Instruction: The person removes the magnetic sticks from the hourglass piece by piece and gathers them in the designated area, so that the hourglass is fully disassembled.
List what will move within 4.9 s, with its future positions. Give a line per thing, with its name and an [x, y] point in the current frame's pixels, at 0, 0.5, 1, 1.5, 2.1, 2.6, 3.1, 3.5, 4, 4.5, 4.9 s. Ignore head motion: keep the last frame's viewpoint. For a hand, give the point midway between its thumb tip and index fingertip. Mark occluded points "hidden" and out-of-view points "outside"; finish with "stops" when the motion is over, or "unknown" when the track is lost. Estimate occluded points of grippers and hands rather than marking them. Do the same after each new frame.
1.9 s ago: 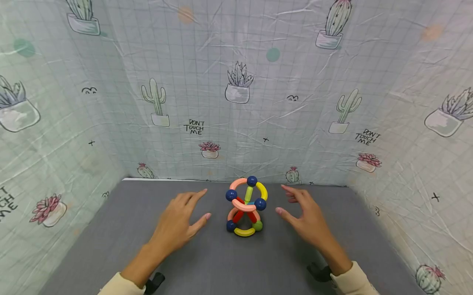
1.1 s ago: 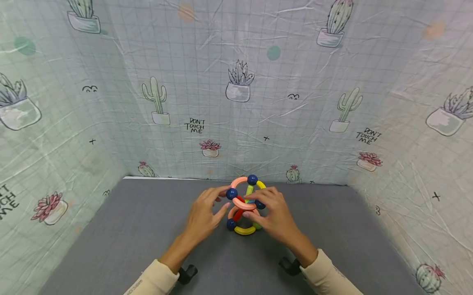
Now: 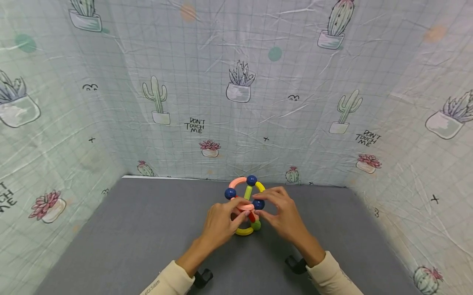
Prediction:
pink curved magnetic stick: [245, 207] [238, 210] [233, 207] [230, 211] [186, 223] [139, 239] [126, 248] [125, 251] [124, 254] [122, 258] [122, 258]
dark blue magnetic ball: [259, 204] [258, 203] [258, 203] [258, 203] [258, 205] [258, 204] [252, 204] [244, 205] [243, 204] [238, 204] [236, 203]
yellow curved magnetic stick: [261, 187] [260, 187] [260, 187] [261, 188] [261, 187] [261, 188] [262, 195] [254, 203] [255, 203] [251, 204] [250, 205]
dark blue magnetic ball: [251, 180] [252, 180] [251, 180] [252, 180] [252, 181] [253, 181] [258, 183] [258, 185] stops
pink curved magnetic stick: [237, 181] [238, 181] [237, 181] [237, 180] [237, 180] [238, 180] [243, 180] [243, 179] [243, 179] stops
left hand: [249, 210] [243, 212] [232, 205] [230, 209] [188, 223] [142, 238] [129, 249] [129, 251] [146, 235] [214, 214] [238, 206]
right hand: [253, 206] [253, 205] [252, 206] [252, 206] [253, 206] [256, 206] [249, 207] [241, 206] [249, 206] [244, 208] [242, 207]

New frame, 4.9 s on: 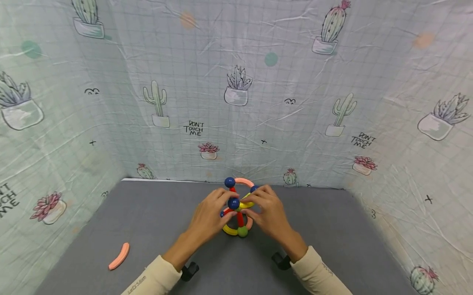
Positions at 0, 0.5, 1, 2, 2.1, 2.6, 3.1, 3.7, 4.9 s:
dark blue magnetic ball: [234, 203] [234, 203] [234, 203] [226, 197] [224, 197] [194, 193] [171, 194] [162, 198] hidden
left hand: [236, 207] [236, 206] [237, 205] [230, 199] [227, 198] [195, 193] [171, 194] [162, 199] [192, 188]
right hand: [240, 208] [240, 208] [239, 208] [238, 208] [238, 208] [239, 208] [240, 209] [254, 192] [251, 193]

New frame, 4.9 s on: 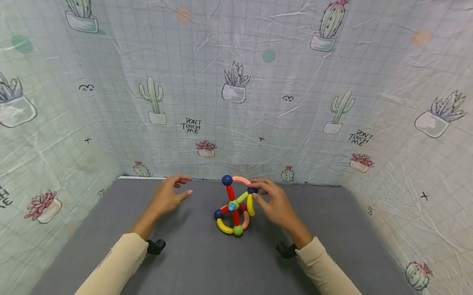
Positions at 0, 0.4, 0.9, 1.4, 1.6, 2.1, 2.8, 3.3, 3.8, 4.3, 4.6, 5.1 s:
light blue straight magnetic stick: [231, 207] [232, 207] [232, 209] [231, 210] [231, 211] [235, 216] [268, 212] [300, 215] [319, 225] [318, 233] [320, 234] [325, 235]
left hand: [189, 186] [222, 183] [231, 186] stops
right hand: [248, 191] [243, 198] [228, 211] [226, 213] [226, 213] [230, 217] [268, 215] [301, 218] [322, 228] [316, 230] [299, 214] [264, 193]

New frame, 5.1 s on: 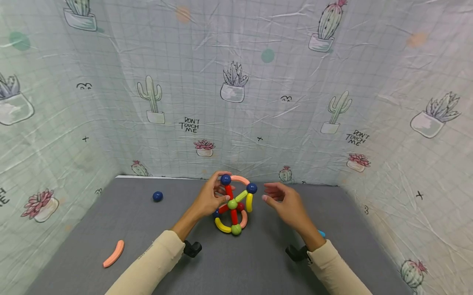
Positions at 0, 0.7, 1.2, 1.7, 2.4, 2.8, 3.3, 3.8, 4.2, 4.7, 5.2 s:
yellow curved magnetic stick: [250, 203] [249, 204] [247, 205] [245, 204] [239, 212] [208, 220] [160, 231] [137, 241] [134, 244] [132, 244] [130, 244]
dark blue magnetic ball: [252, 188] [250, 189] [250, 191] [248, 193] [248, 193] [248, 193] [248, 192] [248, 193] [248, 192] [249, 194] [246, 200]
left hand: [230, 186] [229, 185] [225, 189] [246, 204] [242, 212] [211, 220] [164, 227] [141, 239] [137, 241] [158, 226] [210, 214]
right hand: [262, 192] [246, 182] [246, 183] [245, 184] [245, 184] [244, 184] [245, 185] [245, 184] [245, 183] [245, 183] [242, 188]

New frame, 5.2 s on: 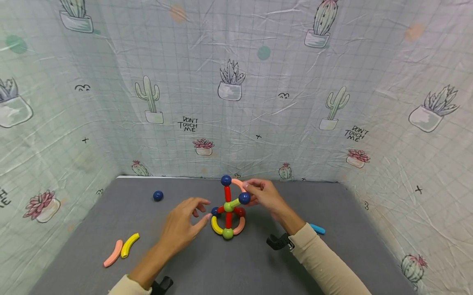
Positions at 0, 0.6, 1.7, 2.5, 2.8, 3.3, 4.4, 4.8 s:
dark blue magnetic ball: [245, 198] [242, 200] [225, 195] [185, 189] [180, 189] [179, 193] stops
left hand: [209, 212] [244, 202] [227, 196] [186, 189] [180, 190] [179, 192] [211, 192] [225, 196]

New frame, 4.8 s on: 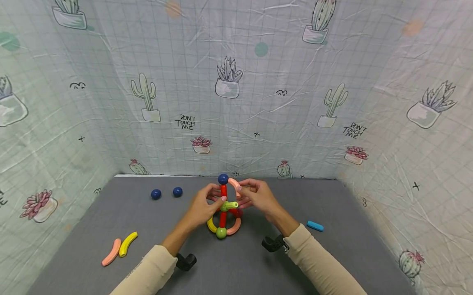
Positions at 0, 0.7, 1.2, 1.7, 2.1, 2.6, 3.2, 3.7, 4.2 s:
pink curved magnetic stick: [236, 184] [230, 189] [226, 187] [225, 187] [228, 188] [221, 188] [214, 187] [207, 190] [170, 215]
left hand: [223, 194] [224, 188] [224, 188] [224, 188] [226, 188] [221, 188] [215, 185] [209, 189] [174, 212]
right hand: [234, 188] [231, 188] [228, 190] [228, 189] [228, 187] [228, 179] [221, 177] [220, 177] [220, 181]

